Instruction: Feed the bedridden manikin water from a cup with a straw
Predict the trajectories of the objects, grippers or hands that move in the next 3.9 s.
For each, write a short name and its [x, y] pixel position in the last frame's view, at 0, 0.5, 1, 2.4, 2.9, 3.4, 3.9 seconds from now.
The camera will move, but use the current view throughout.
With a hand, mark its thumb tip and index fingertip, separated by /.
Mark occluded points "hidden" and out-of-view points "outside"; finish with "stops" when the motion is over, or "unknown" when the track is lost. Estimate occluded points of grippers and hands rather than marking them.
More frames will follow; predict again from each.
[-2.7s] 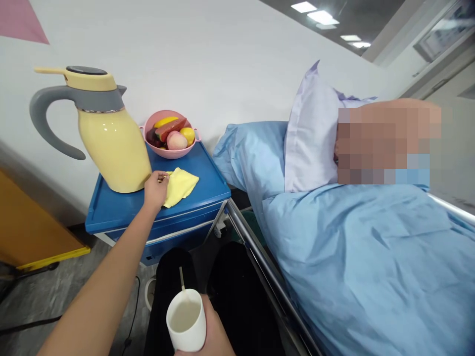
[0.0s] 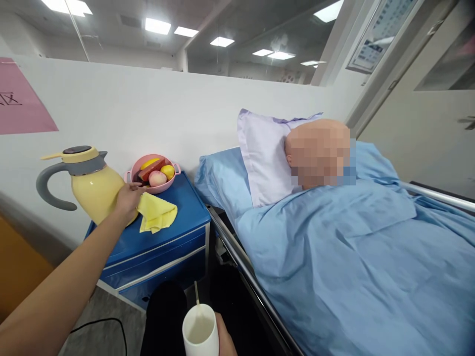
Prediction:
yellow cloth: hidden [161, 213] hidden [288, 208] [292, 208] [294, 209] [296, 209]
white cup with straw: hidden hidden [279, 279] [349, 203] [351, 207] stops

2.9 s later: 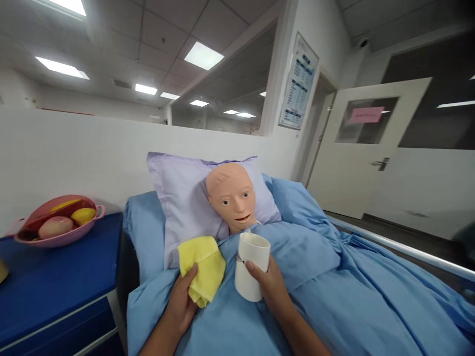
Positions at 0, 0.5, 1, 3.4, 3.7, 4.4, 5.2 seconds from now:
white cup with straw: [252, 266] [250, 266] [252, 266] hidden [261, 274] [252, 272] [253, 272]
left hand: [201, 265]/[204, 259] [199, 267]/[203, 259] [199, 267]/[204, 259] [191, 273]/[206, 265] [192, 272]/[206, 266] [204, 270]/[205, 261] [205, 272]/[205, 263]

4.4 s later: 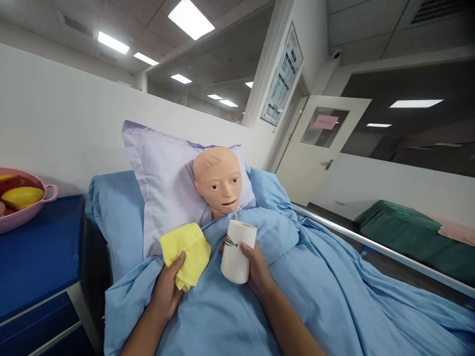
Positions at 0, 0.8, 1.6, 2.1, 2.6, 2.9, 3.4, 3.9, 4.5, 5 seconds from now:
yellow cloth: [187, 252] [188, 252] [244, 203] [240, 208] [235, 204] [234, 203] [234, 204] [234, 211] [232, 215] [229, 215]
white cup with straw: [238, 251] [239, 251] [251, 250] stops
left hand: [189, 252]/[189, 243] [190, 253]/[189, 245] [242, 207]/[254, 202] [241, 218]/[251, 212] [241, 216]/[245, 213] [240, 215]/[243, 211] [241, 215]/[244, 213] [241, 225]/[248, 218] [237, 228]/[245, 225] [231, 228]/[238, 227]
right hand: [240, 241]/[230, 237] [240, 244]/[231, 238] [260, 238]/[245, 234] [260, 237]/[244, 232] [260, 239]/[244, 232] [260, 238]/[244, 230] [259, 242]/[244, 234] stops

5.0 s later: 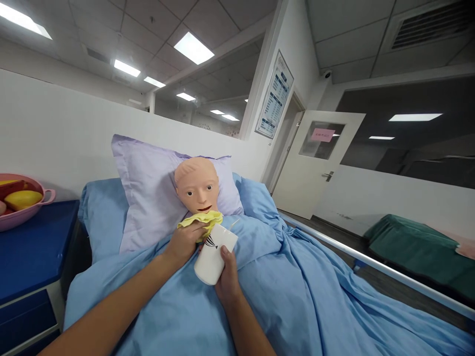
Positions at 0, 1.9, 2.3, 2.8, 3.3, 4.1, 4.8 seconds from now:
yellow cloth: [203, 221] [170, 252] stops
white cup with straw: [215, 254] [204, 258] stops
left hand: [203, 233]/[211, 232] [167, 242]/[180, 238] [169, 243]/[182, 237] [169, 243]/[183, 238] [170, 243]/[185, 237] [170, 243]/[182, 239] [171, 242]/[181, 241]
right hand: [222, 245]/[214, 238] [203, 248]/[200, 239] stops

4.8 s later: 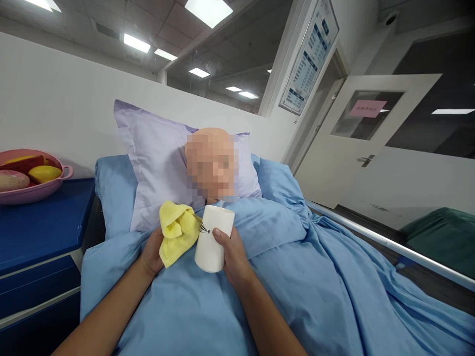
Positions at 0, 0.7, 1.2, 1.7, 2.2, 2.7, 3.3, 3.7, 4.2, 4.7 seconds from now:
yellow cloth: [178, 230] [179, 231] [179, 230] [206, 178] [211, 201] [217, 191] [222, 188] [212, 200] [216, 194] [222, 191]
white cup with straw: [215, 238] [215, 238] [215, 238] [231, 233] stops
left hand: [180, 221]/[191, 220] [178, 222]/[188, 223] [180, 224]/[192, 220] [208, 191]/[210, 175] [212, 217]/[221, 205] [222, 205]/[235, 196] [224, 199]/[239, 189] [212, 214]/[226, 203] [221, 208]/[233, 197] [212, 201]/[231, 196]
right hand: [214, 228]/[210, 218] [214, 227]/[210, 219] [215, 226]/[210, 218] [232, 223]/[231, 214] [236, 220]/[234, 208] stops

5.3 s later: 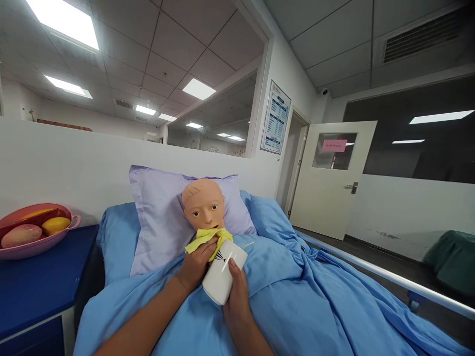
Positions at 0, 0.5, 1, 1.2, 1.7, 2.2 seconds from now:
yellow cloth: [210, 240] [190, 269] [15, 294] outside outside outside
white cup with straw: [224, 273] [230, 274] [184, 271] [164, 270] [22, 266] [42, 261]
left hand: [214, 254]/[221, 242] [178, 269]/[187, 261] [2, 275]/[24, 274] outside outside outside

